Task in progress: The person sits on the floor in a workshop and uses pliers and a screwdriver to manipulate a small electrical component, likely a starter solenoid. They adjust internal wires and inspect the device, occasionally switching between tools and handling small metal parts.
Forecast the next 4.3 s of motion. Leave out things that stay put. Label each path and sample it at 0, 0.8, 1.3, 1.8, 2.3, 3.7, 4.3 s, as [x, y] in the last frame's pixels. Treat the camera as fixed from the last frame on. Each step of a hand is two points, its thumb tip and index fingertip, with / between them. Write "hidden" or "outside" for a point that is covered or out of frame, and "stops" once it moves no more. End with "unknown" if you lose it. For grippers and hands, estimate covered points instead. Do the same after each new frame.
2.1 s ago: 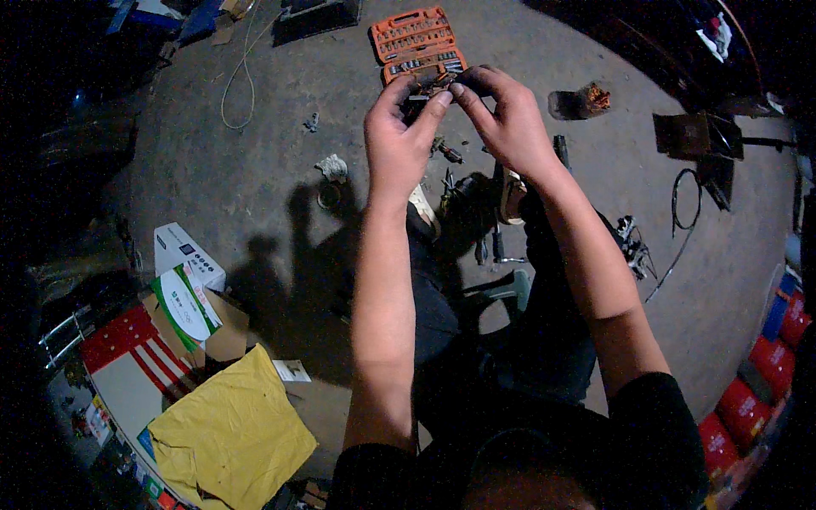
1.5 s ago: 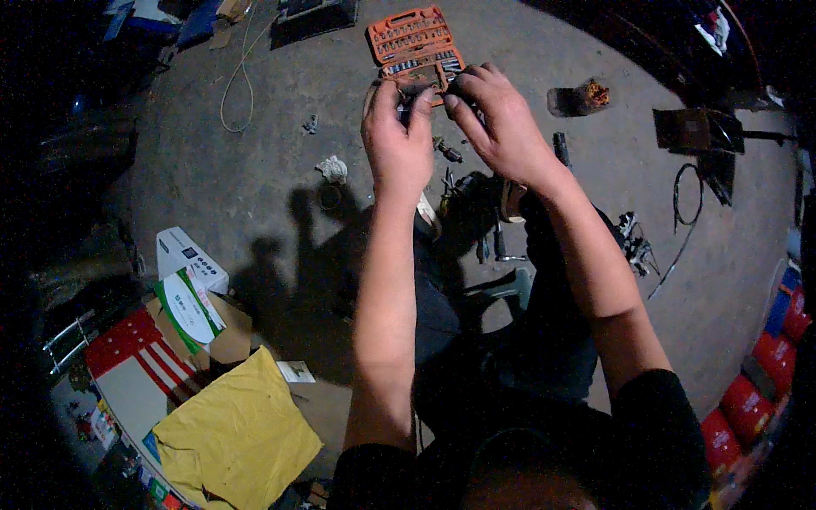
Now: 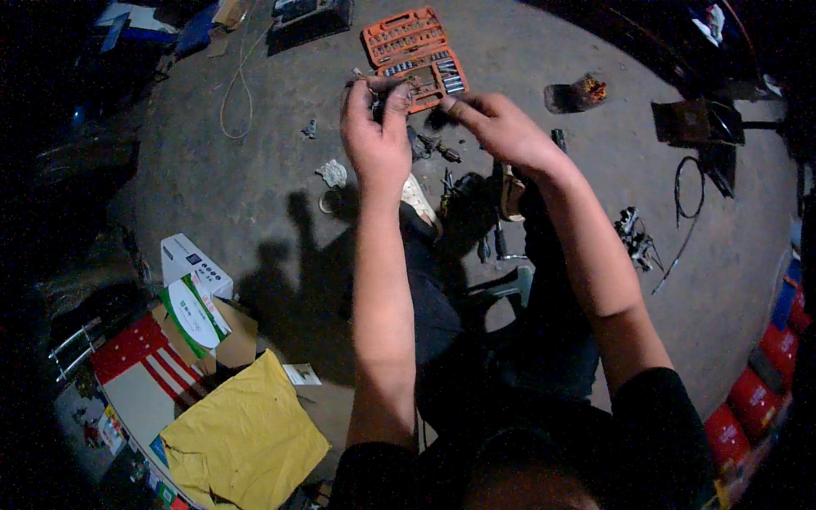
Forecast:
small dark electrical component with copper wire: [383, 94] [418, 94] [410, 97] [415, 87] [418, 91] [416, 86] [424, 83]
left hand: [404, 88]/[391, 86] [438, 93]/[422, 84] [432, 90]/[419, 83] [429, 90]/[417, 83] [430, 95]/[426, 89] [428, 91]/[415, 85] [439, 88]/[432, 80]
right hand: [449, 100]/[447, 102] [460, 78]/[457, 70] [446, 88]/[443, 72] [457, 88]/[464, 74] [455, 93]/[457, 91] [459, 78]/[457, 71] [458, 79]/[458, 68]

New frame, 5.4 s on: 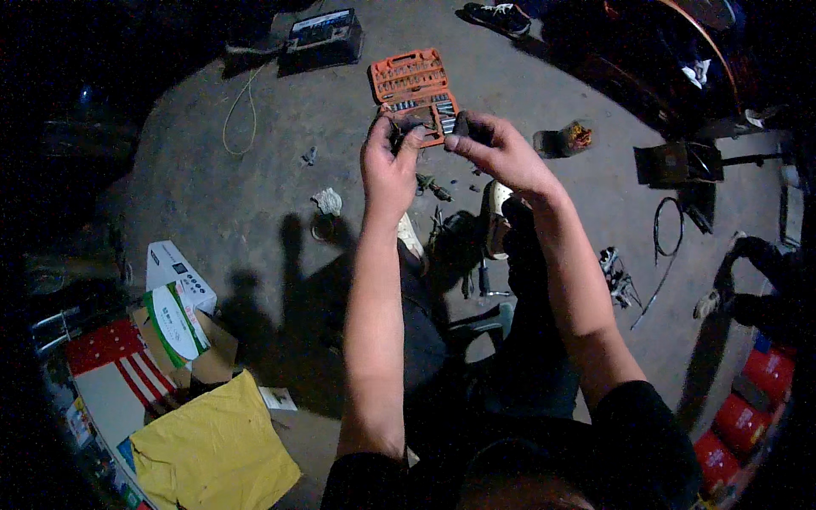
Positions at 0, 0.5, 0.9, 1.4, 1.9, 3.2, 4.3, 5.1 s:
small dark electrical component with copper wire: [405, 130] [426, 130] [423, 128] [447, 135] [442, 133] [440, 131] [443, 128] [448, 138]
left hand: [423, 128]/[418, 126] [437, 136]/[428, 127] [438, 131]/[429, 121] [450, 148]/[451, 136] [453, 142]/[455, 135] [435, 142]/[430, 126] [427, 119]/[418, 112] [444, 147]/[444, 140]
right hand: [448, 140]/[444, 133] [474, 117]/[473, 119] [475, 110]/[472, 115] [471, 123]/[474, 115] [470, 113]/[468, 108] [465, 126]/[466, 110] [450, 113]/[442, 107] [464, 144]/[471, 123]

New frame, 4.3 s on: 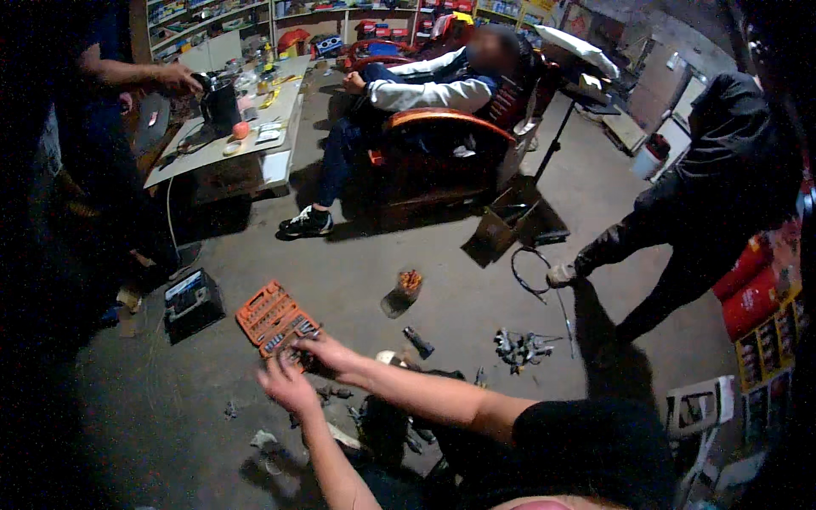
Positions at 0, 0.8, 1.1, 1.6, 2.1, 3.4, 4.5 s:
left hand: [277, 358]/[270, 355] [300, 369]/[299, 364] [299, 365]/[296, 361] [277, 357]/[271, 356] [276, 352]/[276, 351] [292, 350]/[289, 348] [302, 351]/[297, 338]
right hand: [290, 345]/[284, 341] [305, 364]/[301, 348] [298, 349]/[299, 332] [292, 346]/[290, 348] [295, 350]/[295, 337] [301, 338]/[301, 334] [304, 319]/[299, 321]

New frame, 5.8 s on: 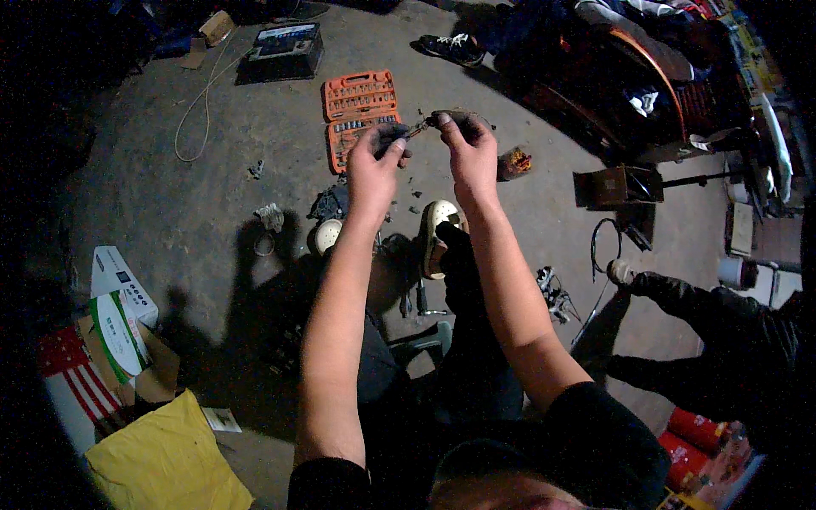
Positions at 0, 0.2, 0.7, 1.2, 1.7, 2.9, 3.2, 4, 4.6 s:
small dark electrical component with copper wire: [407, 134] [407, 133] [412, 134] [415, 134] [410, 133] [409, 142] [408, 152] [449, 149] [448, 118]
left hand: [402, 141]/[401, 131] [403, 136]/[403, 126] [414, 140]/[406, 129] [417, 139]/[415, 130] [411, 135]/[412, 133] [406, 142]/[408, 144] [407, 151]/[412, 152] [443, 152]/[446, 142] [443, 117]/[442, 114]
right hand: [444, 118]/[441, 117] [450, 118]/[444, 116] [433, 121]/[430, 129] [439, 120]/[428, 129] [434, 123]/[436, 122] [445, 129]/[432, 140] [423, 155]/[417, 144] [462, 136]/[460, 148] [464, 110]/[464, 111]

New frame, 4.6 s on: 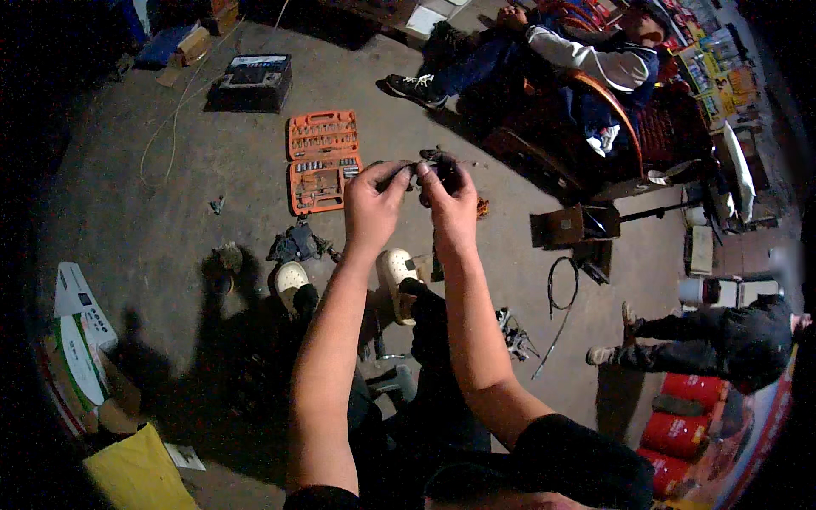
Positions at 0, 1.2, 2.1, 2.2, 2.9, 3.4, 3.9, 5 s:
small dark electrical component with copper wire: [411, 171] [388, 176] [388, 174] [388, 174] [379, 179] [389, 194] [386, 173] [403, 177]
left hand: [406, 170]/[404, 165] [393, 180]/[391, 176] [384, 173]/[383, 174] [386, 174]/[384, 175] [376, 182]/[377, 174] [383, 199]/[382, 198] [391, 174]/[388, 168] [403, 181]/[400, 175]
right hand: [427, 164]/[426, 163] [414, 175]/[412, 183] [412, 175]/[418, 183] [414, 173]/[419, 179] [395, 184]/[411, 182] [402, 189]/[412, 186] [414, 172]/[412, 181] [424, 170]/[422, 175]

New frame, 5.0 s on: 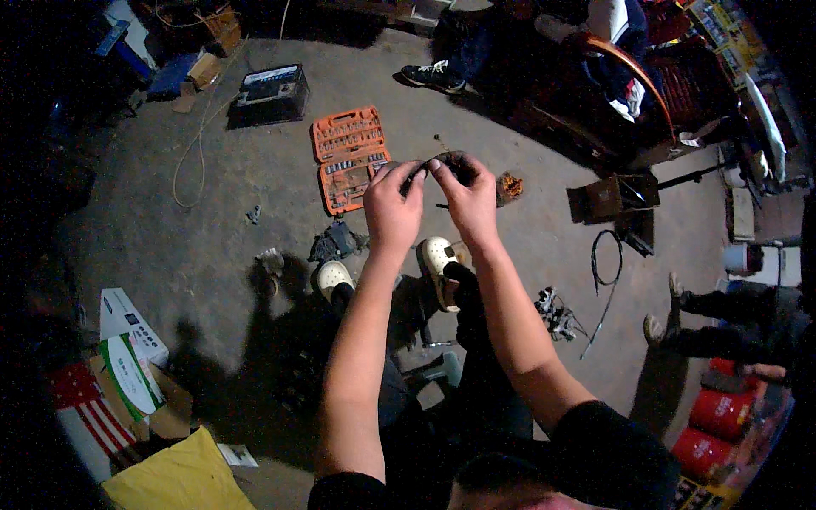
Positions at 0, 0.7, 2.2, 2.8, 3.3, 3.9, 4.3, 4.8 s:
small dark electrical component with copper wire: [420, 170] [395, 178] [380, 160] [391, 148] [391, 169] [379, 165] [421, 177] [399, 165]
left hand: [420, 174]/[417, 168] [384, 184]/[383, 174] [376, 159]/[372, 151] [387, 154]/[384, 145] [393, 179]/[394, 168] [369, 164]/[365, 160] [416, 182]/[413, 173] [393, 175]/[397, 164]
right hand: [439, 161]/[439, 165] [400, 186]/[410, 183] [418, 163]/[415, 191] [448, 144]/[436, 153] [426, 169]/[431, 173] [405, 173]/[412, 174] [464, 147]/[458, 165] [429, 162]/[431, 183]

